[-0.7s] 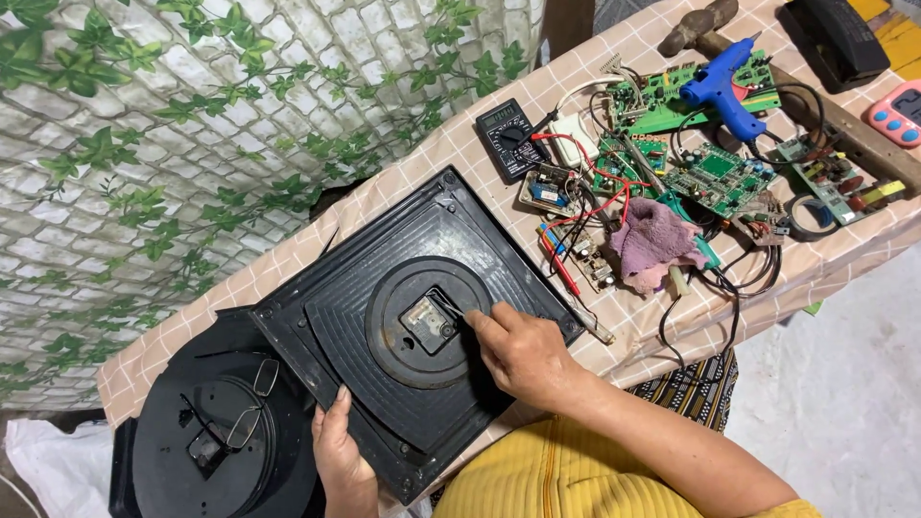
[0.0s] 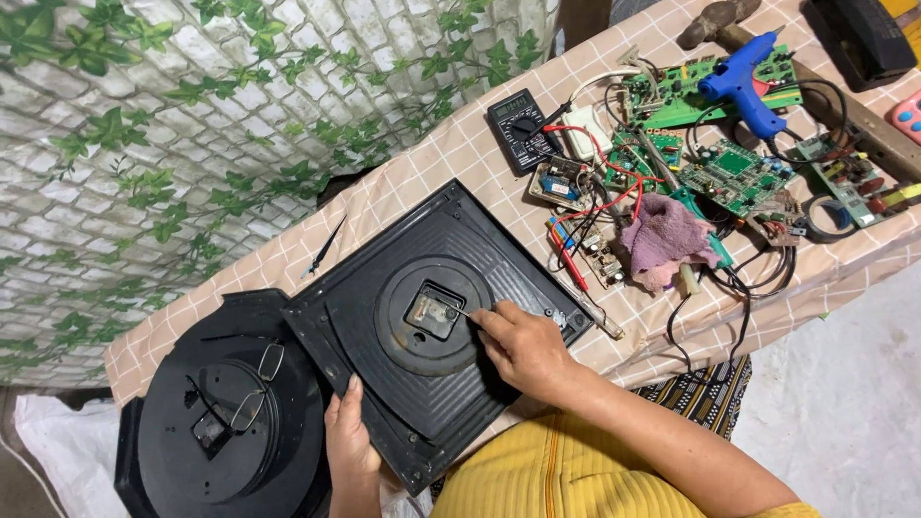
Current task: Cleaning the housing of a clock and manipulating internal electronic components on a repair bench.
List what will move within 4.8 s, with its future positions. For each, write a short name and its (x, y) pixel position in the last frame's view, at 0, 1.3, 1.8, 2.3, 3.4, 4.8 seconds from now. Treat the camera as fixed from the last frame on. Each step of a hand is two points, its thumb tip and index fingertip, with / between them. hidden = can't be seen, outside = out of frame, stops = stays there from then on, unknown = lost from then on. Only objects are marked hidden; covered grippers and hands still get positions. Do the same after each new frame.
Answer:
square black clock housing: (433, 319) (446, 334) stops
small yellow-handled screwdriver: (463, 312) (461, 319) (453, 317) (456, 312) (455, 315) (503, 312)
left hand: (352, 382)/(354, 365) (430, 349)/(408, 321) (442, 336)/(417, 311) (443, 340)/(423, 314) (442, 342)/(426, 319) (427, 340)/(403, 312)
right hand: (483, 334)/(473, 313) (487, 338)/(472, 319) (478, 337)/(463, 323) (476, 326)/(467, 317) (476, 335)/(467, 320) (503, 317)/(512, 311)

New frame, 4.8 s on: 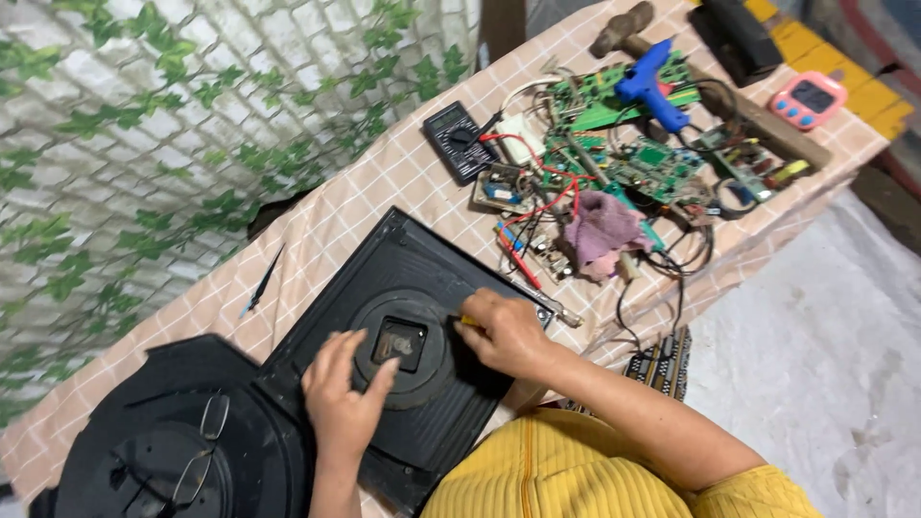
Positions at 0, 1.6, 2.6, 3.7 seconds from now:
square black clock housing: (401, 350) (397, 341) (389, 292) (460, 284)
small yellow-handled screwdriver: (462, 319) (523, 281) hidden hidden
left hand: (388, 360)/(359, 335) (275, 397)/(265, 359) (289, 355)/(299, 331) (353, 324)/(354, 311)
right hand: (462, 325)/(470, 318) (513, 287)/(521, 294) (567, 262)/(567, 253) (715, 206)/(731, 200)

